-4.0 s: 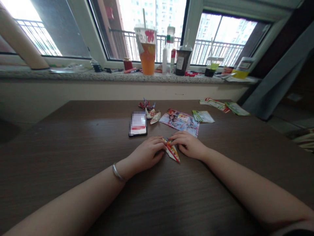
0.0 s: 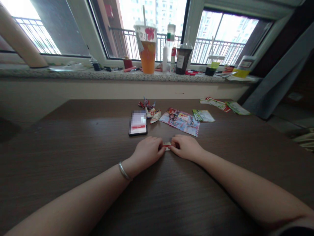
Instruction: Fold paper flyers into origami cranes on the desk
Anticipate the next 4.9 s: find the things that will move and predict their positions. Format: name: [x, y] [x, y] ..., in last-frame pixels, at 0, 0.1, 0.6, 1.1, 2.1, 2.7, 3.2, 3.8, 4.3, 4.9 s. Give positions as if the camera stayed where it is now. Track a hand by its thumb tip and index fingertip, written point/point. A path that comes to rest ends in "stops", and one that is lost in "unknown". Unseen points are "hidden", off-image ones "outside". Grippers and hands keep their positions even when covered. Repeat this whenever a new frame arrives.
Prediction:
left hand: [165, 148]/[160, 149] [165, 148]/[159, 149] [164, 148]/[163, 149] [162, 156]/[166, 151] [161, 156]/[162, 155] [160, 156]/[162, 154] [159, 154]/[160, 155] [159, 154]/[164, 152] [160, 150]/[164, 150] [165, 150]/[166, 150]
right hand: [170, 147]/[175, 149] [170, 147]/[175, 149] [170, 147]/[176, 149] [172, 148]/[171, 147] [173, 151]/[174, 153] [176, 150]/[174, 152] [177, 151]/[174, 152] [175, 151]/[177, 151] [171, 150]/[172, 148] [171, 149]/[170, 148]

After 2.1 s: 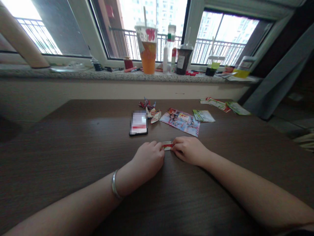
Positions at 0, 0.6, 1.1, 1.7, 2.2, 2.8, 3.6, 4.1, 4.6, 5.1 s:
left hand: [162, 155]/[162, 155] [160, 156]/[163, 154] [160, 153]/[161, 154] [160, 153]/[165, 151] [161, 150]/[165, 150] [165, 150]/[166, 150] [165, 148]/[167, 149] [164, 147]/[165, 148] [164, 145]/[165, 147] [165, 145]/[165, 145]
right hand: [174, 151]/[174, 153] [177, 150]/[175, 152] [178, 150]/[174, 152] [176, 151]/[177, 151] [172, 150]/[173, 148] [171, 149]/[171, 148] [171, 147]/[172, 148] [170, 144]/[170, 145] [170, 142]/[170, 144] [170, 143]/[169, 143]

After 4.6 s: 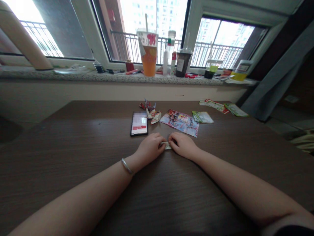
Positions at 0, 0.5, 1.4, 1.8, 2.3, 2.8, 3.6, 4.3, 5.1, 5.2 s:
left hand: [165, 144]/[165, 146] [165, 144]/[165, 144] [163, 145]/[164, 144] [165, 146]/[164, 145] [164, 145]/[164, 147] [161, 146]/[166, 149] [166, 155]/[167, 149] [166, 150]/[167, 147] stops
right hand: [170, 142]/[170, 143] [170, 142]/[169, 142] [171, 145]/[170, 143] [171, 146]/[171, 145] [171, 146]/[171, 146] [174, 144]/[169, 148] [172, 148]/[170, 148] stops

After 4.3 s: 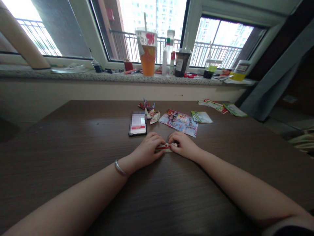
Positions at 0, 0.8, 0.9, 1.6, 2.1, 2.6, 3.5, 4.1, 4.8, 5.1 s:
right hand: [171, 146]/[169, 146] [171, 147]/[171, 148] [170, 148]/[170, 148] [170, 147]/[171, 147] [170, 150]/[170, 151] [174, 152]/[173, 153] [169, 151]/[167, 144] [168, 151]/[165, 146] [171, 150]/[168, 149] [169, 150]/[165, 149]

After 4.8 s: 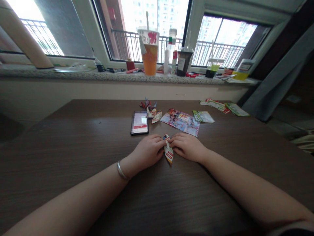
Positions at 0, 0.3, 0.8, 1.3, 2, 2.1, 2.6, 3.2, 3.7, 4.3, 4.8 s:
left hand: [164, 149]/[168, 147] [164, 150]/[169, 147] [164, 150]/[168, 148] [168, 152]/[167, 150] [167, 148]/[165, 148] [166, 148]/[165, 148] [166, 148]/[166, 148] [165, 146]/[163, 147] [165, 146]/[162, 148] [164, 145]/[164, 140] [165, 145]/[164, 141]
right hand: [174, 149]/[171, 148] [172, 149]/[168, 147] [171, 150]/[169, 150] [173, 148]/[172, 149] [171, 148]/[170, 149] [171, 149]/[171, 149] [172, 147]/[171, 149] [170, 145]/[173, 147] [170, 145]/[173, 147] [168, 147]/[169, 143] [169, 144]/[170, 146]

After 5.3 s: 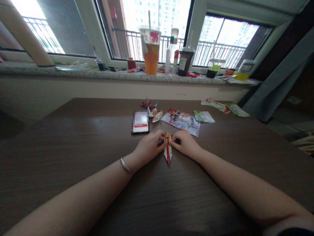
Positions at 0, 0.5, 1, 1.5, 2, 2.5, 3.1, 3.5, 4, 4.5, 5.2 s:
left hand: [166, 144]/[166, 139] [165, 145]/[167, 143] [166, 145]/[168, 143] [167, 145]/[168, 142] [165, 146]/[167, 146] [162, 148]/[170, 144] [161, 150]/[169, 147] [160, 147]/[168, 147] [163, 146]/[169, 143] [168, 149]/[167, 144] [167, 151]/[166, 141]
right hand: [170, 144]/[173, 144] [170, 142]/[173, 144] [169, 143]/[169, 141] [170, 143]/[170, 143] [168, 145]/[170, 143] [172, 147]/[170, 147] [173, 148]/[170, 149] [173, 145]/[170, 146] [172, 145]/[171, 145] [171, 146]/[172, 147] [167, 148]/[167, 147]

